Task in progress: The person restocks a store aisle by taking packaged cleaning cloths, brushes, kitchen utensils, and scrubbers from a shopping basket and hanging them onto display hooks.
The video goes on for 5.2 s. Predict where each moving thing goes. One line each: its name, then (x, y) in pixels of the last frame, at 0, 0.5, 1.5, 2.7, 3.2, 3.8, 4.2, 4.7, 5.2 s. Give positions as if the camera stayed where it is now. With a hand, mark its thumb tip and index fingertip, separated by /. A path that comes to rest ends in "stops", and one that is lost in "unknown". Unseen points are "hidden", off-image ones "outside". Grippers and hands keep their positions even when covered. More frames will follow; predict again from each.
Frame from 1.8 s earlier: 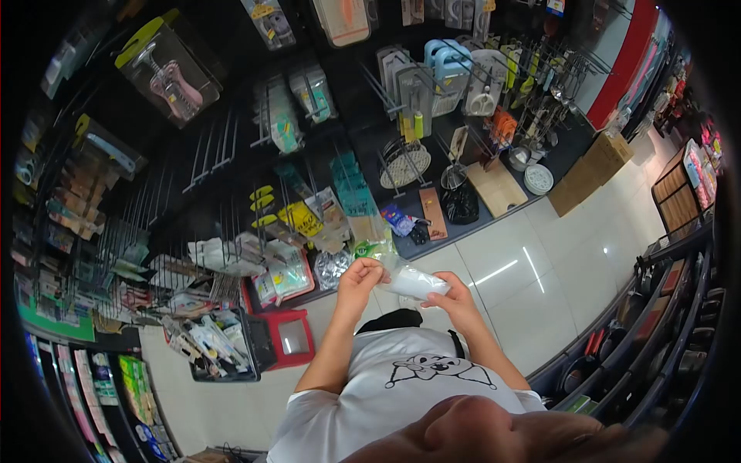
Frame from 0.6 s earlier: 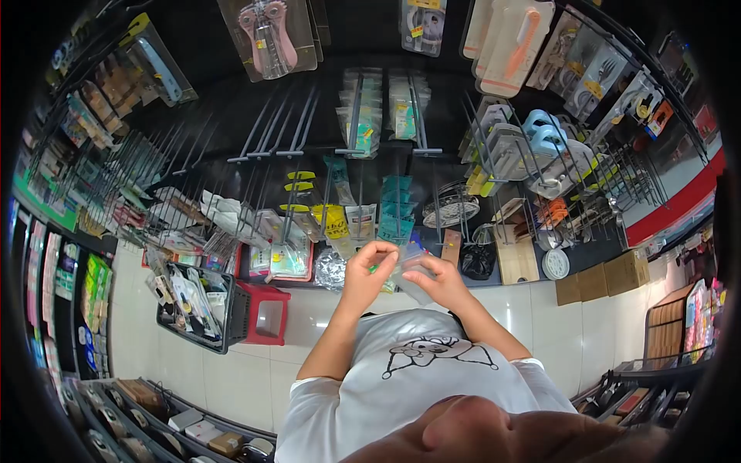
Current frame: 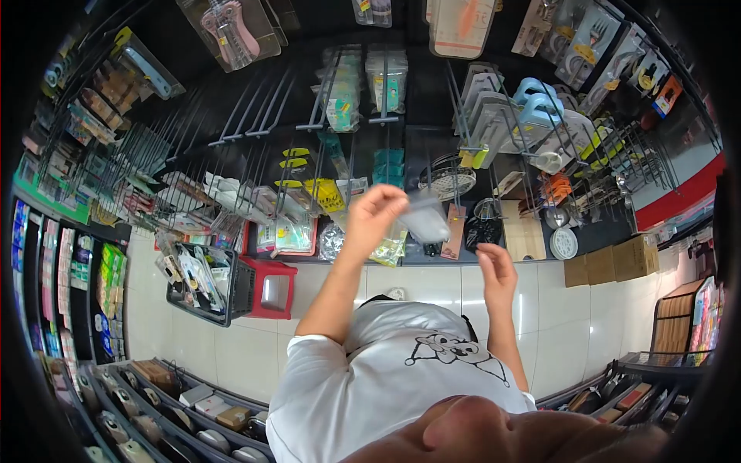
small clear packet of white cloth: (424, 220) (344, 150) (339, 143) hidden hidden hidden hidden hidden hidden
white cloth package with green pattern and orange label: hidden hidden hidden hidden (181, 266) (172, 273) (159, 297) (132, 302) (148, 279)
left hand: (403, 203)/(403, 198) (313, 133)/(312, 127) (318, 114)/(316, 111) (241, 321)/(230, 317) (187, 260)/(180, 253) (185, 278)/(176, 281) (158, 297)/(160, 298) (125, 315)/(125, 309) (129, 295)/(132, 281)
right hand: (476, 259)/(480, 249) (500, 275)/(497, 270) unknown

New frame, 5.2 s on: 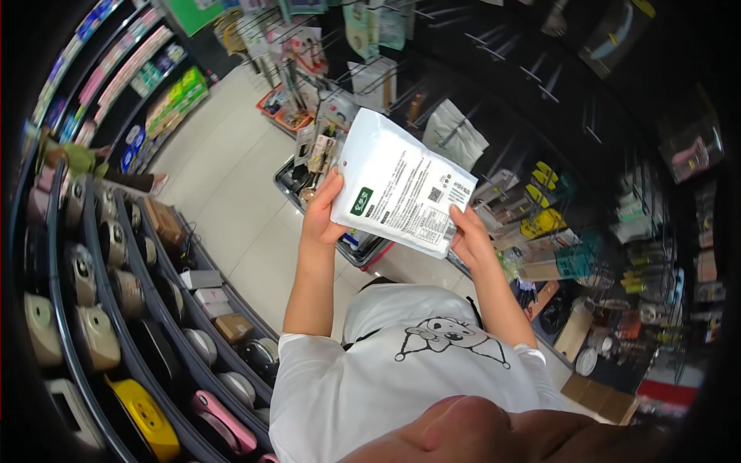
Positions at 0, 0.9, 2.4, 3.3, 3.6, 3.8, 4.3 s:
white cloth package with green pattern and orange label: (403, 184) (451, 208) (371, 349) (143, 272) (137, 244) (132, 219) (112, 185)
left hand: (335, 177)/(352, 158) (451, 149)/(448, 140) (303, 332)/(307, 322) (116, 278)/(119, 273) (114, 251)/(117, 247) (111, 227)/(114, 224) (97, 202)/(99, 200)
right hand: (454, 207)/(445, 196) (444, 238)/(411, 243) (419, 358)/(407, 368) (186, 268)/(187, 286) (178, 243)/(177, 258) (169, 214)/(166, 229) (137, 171)/(138, 179)

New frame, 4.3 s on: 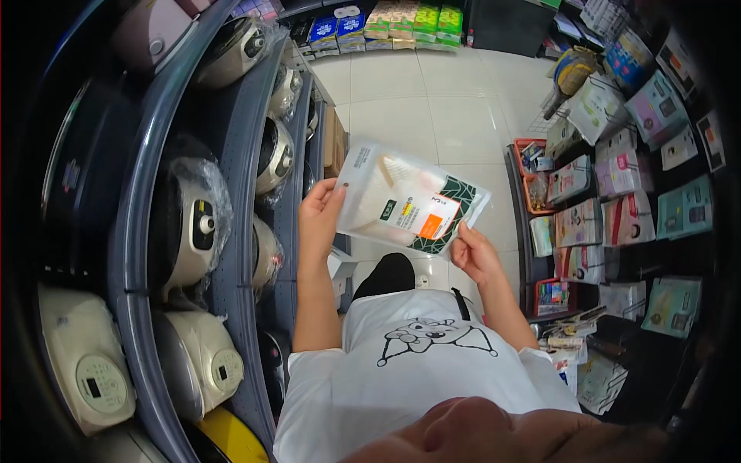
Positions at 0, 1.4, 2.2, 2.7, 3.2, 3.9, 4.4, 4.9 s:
white cloth package with green pattern and orange label: (409, 199) (619, 145) (666, 105) (669, 50) hidden hidden hidden hidden
left hand: (342, 189)/(345, 182) (639, 97)/(638, 96) (675, 71)/(675, 70) unknown
right hand: (465, 221)/(457, 237) (622, 179)/(610, 177) (650, 159)/(638, 150) (638, 167)/(630, 163) (633, 179)/(626, 174) (625, 168)/(620, 165) (620, 172)/(615, 169) (614, 182)/(608, 179)

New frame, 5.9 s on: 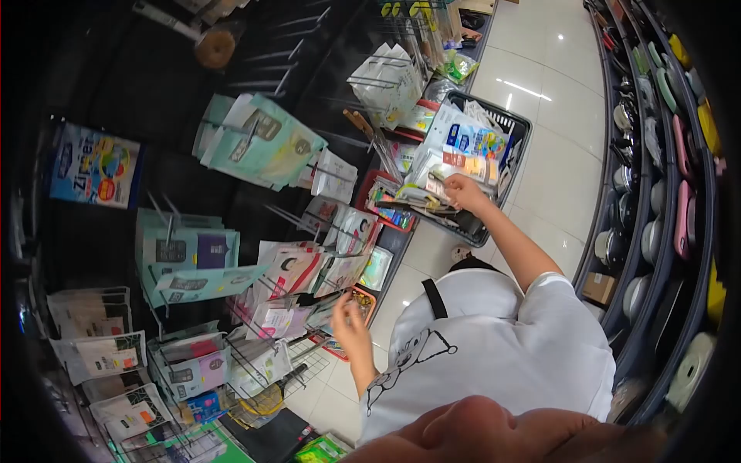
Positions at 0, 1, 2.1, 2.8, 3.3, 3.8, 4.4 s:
basting brush packet with red-brown top: (465, 166) (458, 163) (478, 120) (481, 40) outside outside outside
left hand: (354, 305)/(348, 296) (417, 299)/(416, 293) (463, 208)/(453, 198) outside unknown
right hand: (443, 191)/(442, 187) (474, 162)/(476, 161) (510, 104)/(504, 105) (516, 44)/(509, 42) (547, 81)/(544, 81) (546, 96)/(540, 92) (549, 101)/(544, 97)

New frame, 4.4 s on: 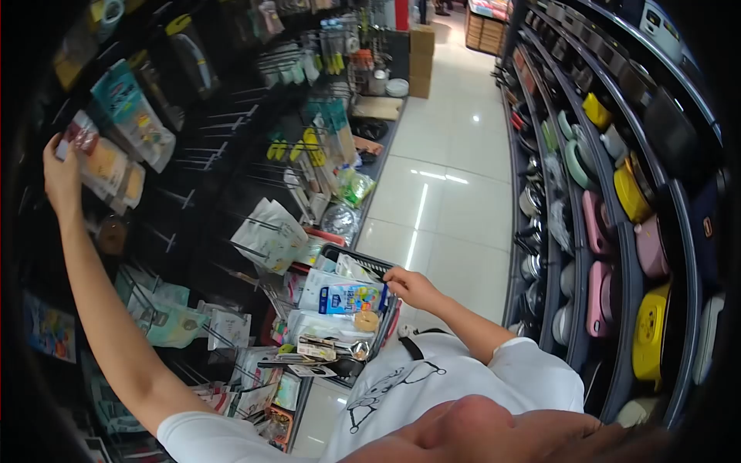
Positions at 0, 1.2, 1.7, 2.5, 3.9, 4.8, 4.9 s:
blue Zipper bag package: (350, 300) (350, 300) (350, 298) (319, 331) hidden (65, 375) (65, 375)
left hand: (69, 142)/(58, 134) (306, 307)/(297, 296) (329, 303)/(324, 300) (302, 357)/(290, 352) unknown
right hand: (392, 285)/(388, 279) (400, 308)/(398, 302) (388, 311)/(385, 305) (326, 343)/(328, 339) (298, 384)/(290, 379) (338, 341)/(332, 336) (345, 333)/(339, 328)

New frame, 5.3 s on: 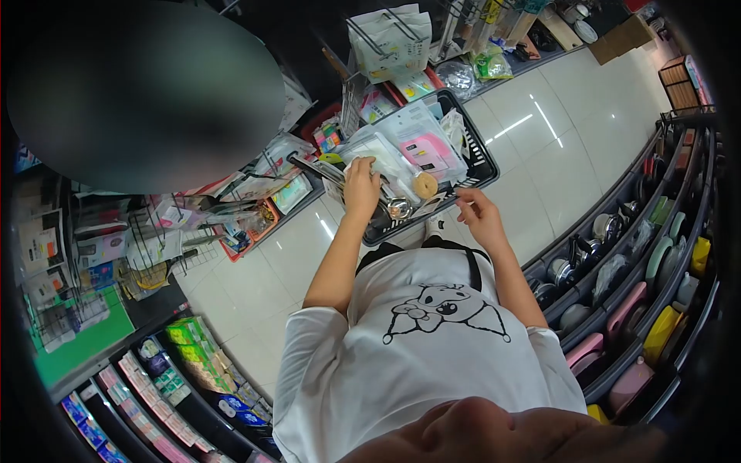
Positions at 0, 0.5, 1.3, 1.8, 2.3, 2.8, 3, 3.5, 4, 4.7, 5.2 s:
steel ladle with card label: (388, 201) (388, 201) (382, 188) (416, 178) (483, 191) (585, 245) (633, 250) (662, 197) (697, 144) hidden hidden
left hand: (376, 171)/(371, 158) (424, 192)/(425, 189) (388, 188)/(386, 192) (414, 171)/(410, 170) (465, 205)/(463, 195) (607, 205)/(598, 189) (647, 211)/(644, 207) (663, 155)/(659, 155) (701, 125)/(699, 127) unknown
right hand: (463, 203)/(460, 194) (502, 210)/(501, 201) (473, 210)/(470, 200) (445, 185)/(445, 168) (487, 233)/(478, 218) (566, 267)/(558, 254) (617, 268)/(613, 260) (658, 215)/(650, 212) (693, 166)/(686, 159) (691, 99)/(688, 93) unknown

